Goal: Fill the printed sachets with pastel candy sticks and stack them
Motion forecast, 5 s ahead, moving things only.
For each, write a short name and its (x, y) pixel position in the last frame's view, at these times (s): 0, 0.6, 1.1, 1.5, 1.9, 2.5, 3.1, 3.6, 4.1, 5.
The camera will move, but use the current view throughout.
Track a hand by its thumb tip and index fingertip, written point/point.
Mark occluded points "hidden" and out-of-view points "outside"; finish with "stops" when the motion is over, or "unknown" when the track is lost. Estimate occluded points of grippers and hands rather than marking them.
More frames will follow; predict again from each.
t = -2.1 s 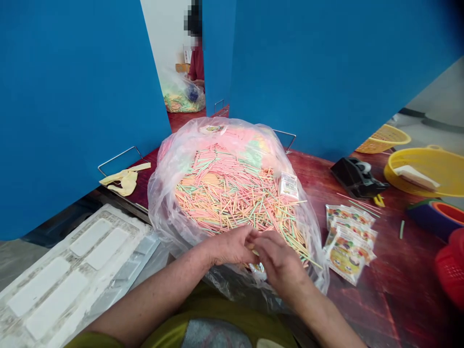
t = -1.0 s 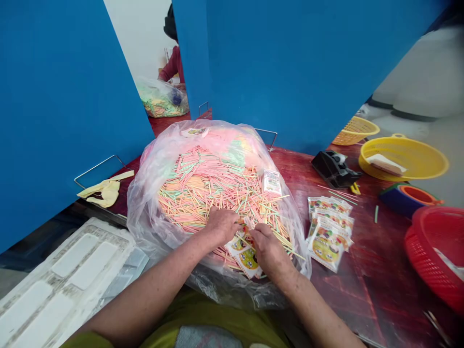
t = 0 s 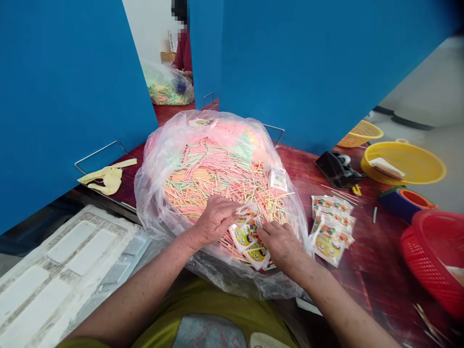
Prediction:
printed candy sachet: (244, 229) (247, 237) (249, 236) (246, 237) (246, 233) (249, 236) (249, 234) (250, 228) (328, 242) (328, 242)
printed candy sachet: hidden hidden hidden hidden hidden hidden hidden hidden (262, 240) (245, 245)
left hand: (239, 216)/(246, 209) (242, 230)/(252, 220) (245, 228)/(253, 221) (246, 228)/(249, 227) (240, 225)/(254, 214) (247, 228)/(259, 221) (246, 227)/(258, 218) (254, 240)/(258, 222) (252, 246)/(248, 241) (192, 219)/(191, 218)
right hand: (268, 238)/(264, 239) (283, 229)/(281, 233) (293, 227)/(287, 228) (264, 222)/(255, 223) (266, 218)/(253, 200) (261, 222)/(250, 203) (266, 218)/(252, 207) (266, 232)/(267, 206) (324, 228)/(327, 219) (206, 210)/(207, 208)

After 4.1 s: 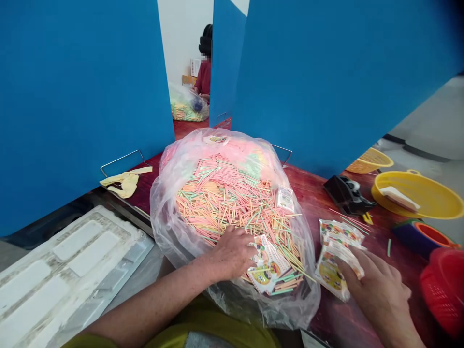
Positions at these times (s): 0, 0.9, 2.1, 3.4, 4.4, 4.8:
printed candy sachet: (267, 259) (250, 262) (250, 262) (262, 268) (260, 255) (211, 213)
bunch of pastel candy sticks: hidden (205, 220) (198, 194) (269, 253) (267, 241) hidden
left hand: (257, 263)/(253, 258) (199, 229)/(198, 227) (203, 184)/(208, 190) (262, 244)/(257, 244) (263, 238)/(267, 240) (205, 213)/(212, 205)
right hand: (331, 253)/(334, 244) (213, 221)/(214, 220) (221, 208)/(220, 203) (278, 252)/(271, 257) (285, 251)/(268, 241) (257, 224)/(255, 230)

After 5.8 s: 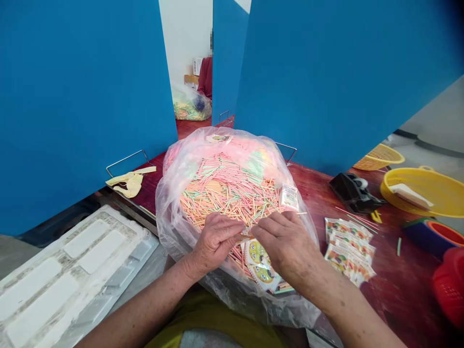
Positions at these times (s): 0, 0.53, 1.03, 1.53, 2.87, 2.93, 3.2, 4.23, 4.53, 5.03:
printed candy sachet: (242, 241) (250, 243) (266, 246) (332, 265) (356, 268) stops
bunch of pastel candy sticks: hidden hidden hidden hidden (213, 195) (214, 196) (234, 209) (277, 247) (304, 240) (278, 231)
left hand: (240, 236)/(248, 229) (247, 239)/(256, 233) (259, 247)/(263, 225) (267, 271)/(257, 269) (213, 183)/(217, 189) (213, 185)/(218, 190) (246, 210)/(247, 222) (266, 241)/(261, 240) (273, 240)/(266, 248) (268, 237)/(276, 233)
right hand: (261, 233)/(256, 237) (271, 238)/(253, 235) (275, 249)/(271, 224) (325, 249)/(326, 241) (234, 213)/(233, 203) (232, 211)/(232, 201) (244, 216)/(241, 210) (288, 250)/(282, 253) (321, 249)/(315, 242) (300, 245)/(279, 231)

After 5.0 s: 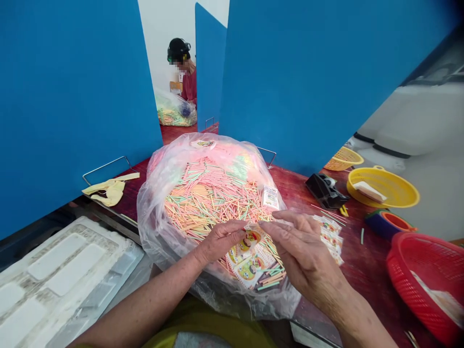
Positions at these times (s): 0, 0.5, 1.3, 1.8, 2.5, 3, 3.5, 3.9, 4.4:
printed candy sachet: (244, 245) (239, 236) (240, 243) (249, 239) (317, 260) stops
printed candy sachet: hidden hidden hidden hidden (240, 251) (227, 250) (227, 259) stops
bunch of pastel candy sticks: hidden hidden hidden hidden hidden hidden (228, 208) (209, 196) hidden
left hand: (247, 234)/(255, 230) (234, 229)/(240, 223) (240, 233)/(247, 228) (252, 255)/(255, 231) (240, 275)/(235, 271) (225, 260)/(223, 259) (237, 204)/(241, 209) (208, 184)/(213, 190) (232, 228)/(234, 229)
right hand: (272, 238)/(253, 227) (277, 221)/(271, 209) (279, 217)/(284, 186) (262, 246)/(256, 244) (259, 231)/(261, 227) (225, 221)/(224, 221) (227, 219)/(222, 217) (223, 208)/(222, 200) (231, 221)/(222, 223)

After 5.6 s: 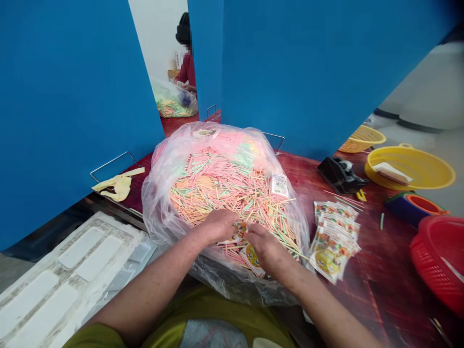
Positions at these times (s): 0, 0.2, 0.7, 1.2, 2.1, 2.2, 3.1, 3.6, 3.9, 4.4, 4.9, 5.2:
printed candy sachet: (239, 233) (243, 232) (243, 232) (250, 237) (326, 253) (318, 250) (327, 240) stops
bunch of pastel candy sticks: hidden (251, 228) (257, 217) hidden hidden hidden hidden hidden hidden hidden hidden hidden
bunch of pastel candy sticks: hidden hidden hidden hidden hidden hidden hidden (233, 195) (227, 195) (224, 201) stops
left hand: (238, 228)/(235, 228) (242, 227)/(236, 229) (247, 225)/(236, 234) (254, 233)/(251, 242) (268, 263)/(267, 258) (262, 267)/(262, 260) (223, 246)/(218, 245) (240, 201)/(242, 206) (232, 184)/(236, 194) (224, 191)/(229, 190) (220, 189)/(226, 190) (224, 191)/(226, 190)

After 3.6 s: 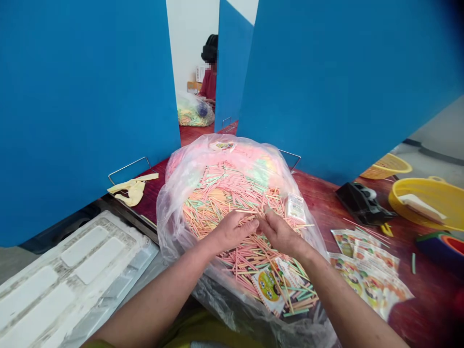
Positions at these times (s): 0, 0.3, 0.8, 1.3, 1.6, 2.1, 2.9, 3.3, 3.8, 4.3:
printed candy sachet: (269, 288) (269, 288) (269, 288) (269, 288) (269, 288) (269, 288) (276, 294) (276, 266) (268, 271) (280, 270)
bunch of pastel candy sticks: (251, 217) (244, 215) (240, 221) (238, 221) (238, 224) (249, 222) (303, 274) (300, 272) (287, 265) hidden
left hand: (260, 226)/(259, 229) (251, 205)/(254, 215) (241, 210)/(246, 210) (236, 207)/(243, 209) (240, 209)/(242, 208) (247, 212)/(251, 220) (278, 280)/(272, 274) (272, 261)/(270, 259) (275, 250)/(268, 250) (287, 258)/(279, 265)
right hand: (258, 222)/(258, 223) (244, 238)/(243, 233) (245, 205)/(241, 205) (244, 204)/(238, 199) (247, 204)/(245, 195) (249, 236)/(241, 227) (306, 271)/(300, 278) (313, 276)/(302, 278) (299, 269)/(288, 269) (324, 277)/(302, 267)

